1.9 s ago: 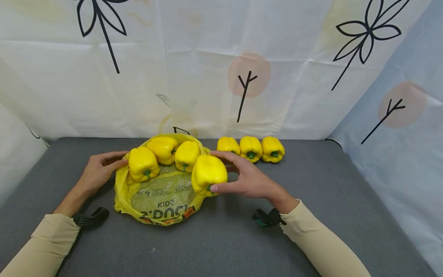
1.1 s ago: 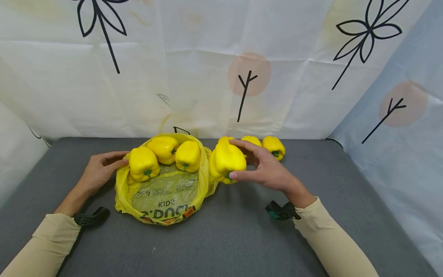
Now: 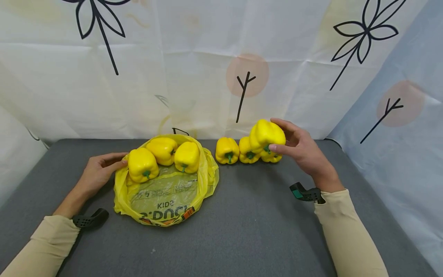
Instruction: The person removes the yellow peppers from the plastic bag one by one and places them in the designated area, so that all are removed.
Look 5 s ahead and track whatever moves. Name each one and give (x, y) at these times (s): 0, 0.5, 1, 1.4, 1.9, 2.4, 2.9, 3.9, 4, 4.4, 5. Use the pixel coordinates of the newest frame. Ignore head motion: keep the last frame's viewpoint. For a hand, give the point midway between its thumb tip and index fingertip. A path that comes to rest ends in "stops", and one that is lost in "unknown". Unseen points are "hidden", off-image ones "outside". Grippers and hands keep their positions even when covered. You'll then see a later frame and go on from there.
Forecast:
yellow bell pepper: (268, 138) (280, 134) (288, 134) (294, 134) (298, 138) (297, 145) (294, 150) stops
right hand: (269, 133) (283, 129) (291, 128) (298, 128) (302, 131) (300, 139) (296, 144) (295, 141) (295, 140) (297, 140) (303, 134)

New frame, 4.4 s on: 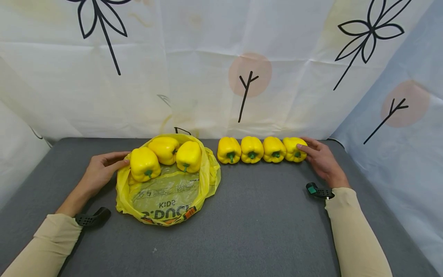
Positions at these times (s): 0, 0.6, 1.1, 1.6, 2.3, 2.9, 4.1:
right hand: (299, 140) (305, 134) (305, 129) (299, 127) (292, 125) (275, 122) (228, 118)

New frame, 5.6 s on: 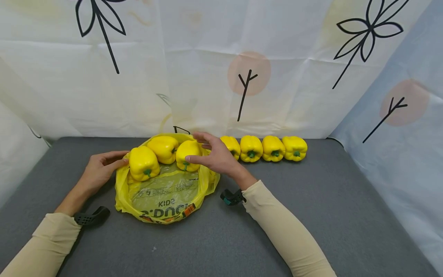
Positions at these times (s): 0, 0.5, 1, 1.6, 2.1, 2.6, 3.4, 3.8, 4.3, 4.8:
yellow bell pepper: (188, 155) (188, 157) (187, 158) (185, 160) (185, 160) (184, 157) (188, 152) (201, 153) (221, 160) (229, 170)
right hand: (188, 146) (190, 146) (189, 148) (185, 154) (184, 156) (184, 152) (188, 148) (201, 149) (221, 158) (229, 166)

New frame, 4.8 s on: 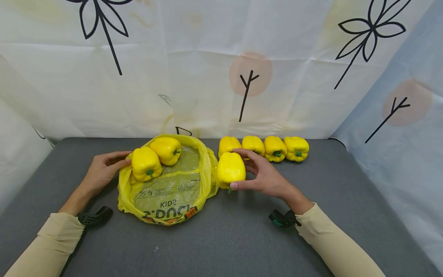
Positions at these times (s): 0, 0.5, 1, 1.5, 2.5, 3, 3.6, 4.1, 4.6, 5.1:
right hand: (231, 166) (231, 171) (231, 172) (232, 170) (232, 168) (233, 168) (236, 166) (241, 161) (243, 156) (227, 150)

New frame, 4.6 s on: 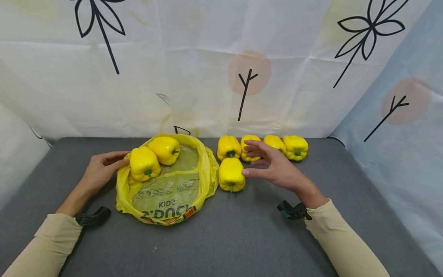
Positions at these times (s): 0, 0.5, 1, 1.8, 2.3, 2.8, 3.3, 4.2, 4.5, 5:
yellow bell pepper: (164, 150) (164, 150) (164, 150) (164, 150) (164, 150) (164, 150) (163, 149) (168, 157) stops
right hand: (242, 156) (226, 149) (196, 136) (161, 129) (160, 136) (162, 142) (162, 144) (164, 149) stops

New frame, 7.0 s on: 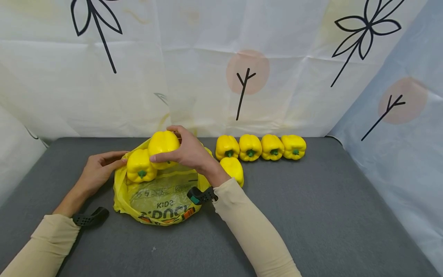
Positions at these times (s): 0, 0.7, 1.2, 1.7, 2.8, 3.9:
yellow bell pepper: (163, 149) (169, 150) (187, 153) (211, 155) (251, 158) (260, 169)
right hand: (159, 142) (163, 144) (180, 148) (205, 150) (247, 153) (257, 162)

